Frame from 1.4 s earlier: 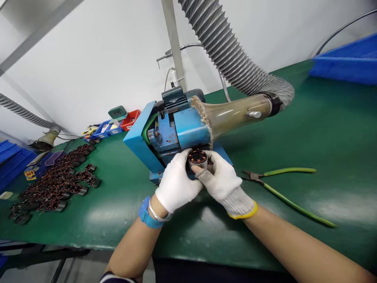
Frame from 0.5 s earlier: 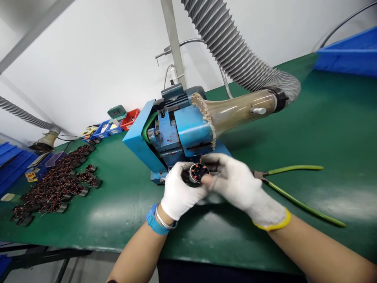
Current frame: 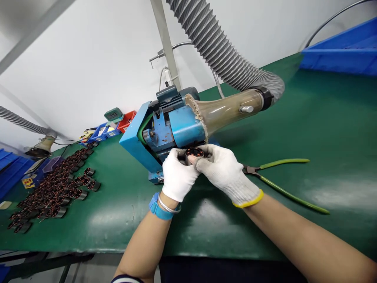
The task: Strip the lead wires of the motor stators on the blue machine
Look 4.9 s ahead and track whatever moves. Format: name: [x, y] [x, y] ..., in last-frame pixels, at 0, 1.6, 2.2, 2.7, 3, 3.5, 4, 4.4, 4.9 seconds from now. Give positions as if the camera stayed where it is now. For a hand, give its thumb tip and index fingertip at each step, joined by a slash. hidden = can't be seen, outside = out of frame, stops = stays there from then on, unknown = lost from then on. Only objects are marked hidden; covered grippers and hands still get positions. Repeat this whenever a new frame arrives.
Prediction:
copper-wound motor stator: [195, 155] [188, 178] [189, 180] [188, 178] [194, 184] [195, 182] [198, 172] [196, 157] [196, 158]
left hand: [200, 162]/[188, 157] [189, 185]/[189, 167] [194, 192]/[188, 170] [188, 191]/[184, 169] [193, 195]/[190, 176] [197, 192]/[192, 173] [207, 181]/[194, 163] [203, 164]/[192, 154] [207, 167]/[192, 159]
right hand: [189, 159]/[190, 153] [198, 188]/[184, 171] [209, 169]/[204, 163] [197, 173]/[197, 163] [213, 157]/[211, 159] [210, 156]/[213, 157] [194, 178]/[195, 161] [191, 162]/[190, 152] [193, 167]/[192, 156]

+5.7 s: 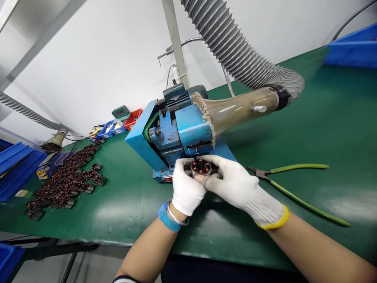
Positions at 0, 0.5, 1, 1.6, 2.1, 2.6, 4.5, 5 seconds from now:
copper-wound motor stator: [201, 169] [199, 156] [196, 176] [193, 177] [196, 179] [195, 161] hidden hidden
copper-wound motor stator: hidden hidden hidden hidden hidden hidden [147, 150] [166, 209]
left hand: [220, 176]/[194, 162] [217, 164]/[192, 155] [211, 183]/[194, 163] [203, 188]/[193, 165] [209, 184]/[192, 169] [204, 165]/[196, 156] [152, 151]/[147, 148] [169, 220]/[164, 201]
right hand: [197, 177]/[194, 161] [197, 166]/[197, 155] [204, 191]/[192, 167] [214, 178]/[212, 175] [218, 155]/[222, 158] [193, 164]/[191, 155] [200, 196]/[193, 186] [186, 204]/[184, 193]

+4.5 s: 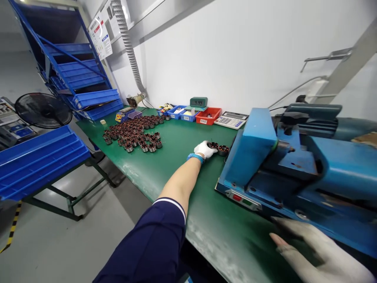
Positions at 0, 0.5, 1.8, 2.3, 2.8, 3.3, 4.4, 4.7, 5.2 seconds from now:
copper-wound motor stator: [212, 147] [230, 219] [345, 212] [302, 212] [307, 222] [308, 220] [308, 226] [313, 235] [317, 211]
left hand: [219, 152]/[212, 145] [230, 231]/[230, 209] [351, 237]/[334, 204] [328, 240]/[306, 205] [306, 239]/[314, 208] [313, 241]/[313, 210] [295, 235]/[318, 215] [300, 242]/[320, 224] [343, 240]/[305, 196]
right hand: [275, 240]/[273, 223] [267, 237]/[257, 221] [332, 213]/[328, 200] [293, 235]/[312, 208] [338, 238]/[336, 204] [329, 238]/[332, 203] outside outside [316, 217]/[314, 197]

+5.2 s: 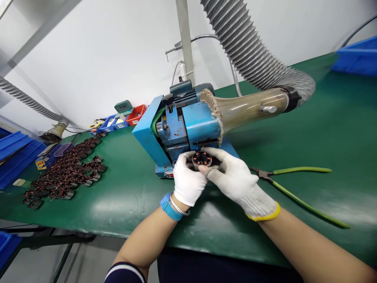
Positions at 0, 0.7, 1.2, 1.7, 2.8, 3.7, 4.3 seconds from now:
copper-wound motor stator: [202, 160] [205, 150] [198, 174] [197, 170] [201, 165] [174, 185] [204, 164]
left hand: [216, 170]/[195, 154] [215, 160]/[202, 150] [213, 181]/[198, 166] [200, 179]/[194, 161] [211, 171]/[194, 159] [188, 195]/[180, 185] [207, 174]/[198, 161]
right hand: [199, 167]/[200, 151] [204, 156]/[201, 147] [202, 184]/[202, 162] [223, 168]/[219, 148] [197, 174]/[200, 153] [190, 211]/[190, 181] [195, 169]/[198, 155]

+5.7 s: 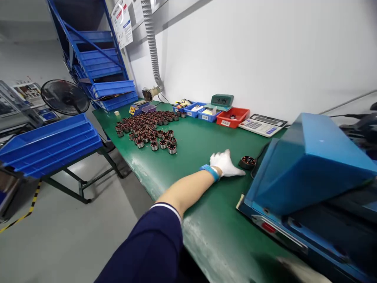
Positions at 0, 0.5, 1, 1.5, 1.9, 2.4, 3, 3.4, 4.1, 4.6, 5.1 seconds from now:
copper-wound motor stator: [247, 163] [227, 178] outside outside outside outside outside outside outside outside outside
left hand: [243, 170]/[235, 158] [241, 194]/[240, 180] outside outside outside outside outside outside outside outside outside

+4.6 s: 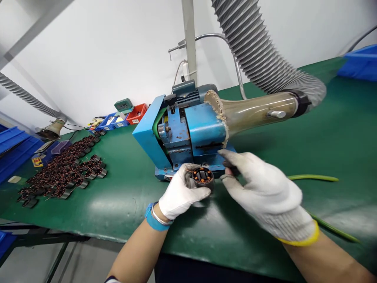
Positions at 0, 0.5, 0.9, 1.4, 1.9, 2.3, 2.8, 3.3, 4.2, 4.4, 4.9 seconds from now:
copper-wound motor stator: [203, 178] [200, 176] [206, 183] [203, 180] [205, 183] [207, 168] [206, 158] [206, 156] [193, 175] [193, 176] [199, 182]
left hand: [213, 193]/[200, 169] [210, 192]/[197, 169] [210, 196]/[202, 175] [209, 187]/[198, 172] [217, 190]/[200, 173] [220, 175]/[200, 160] [223, 161]/[203, 152] [221, 158]/[204, 152] [202, 190]/[195, 168] [199, 188]/[194, 165] [202, 194]/[198, 172]
right hand: [226, 175]/[216, 154] [233, 168]/[224, 160] [237, 161]/[232, 163] [221, 161]/[224, 164] [215, 164]/[220, 166] [204, 175]/[208, 159] [207, 162]/[205, 151] [209, 162]/[204, 151] [199, 198]/[196, 161] [203, 192]/[204, 158] [219, 165]/[222, 171]

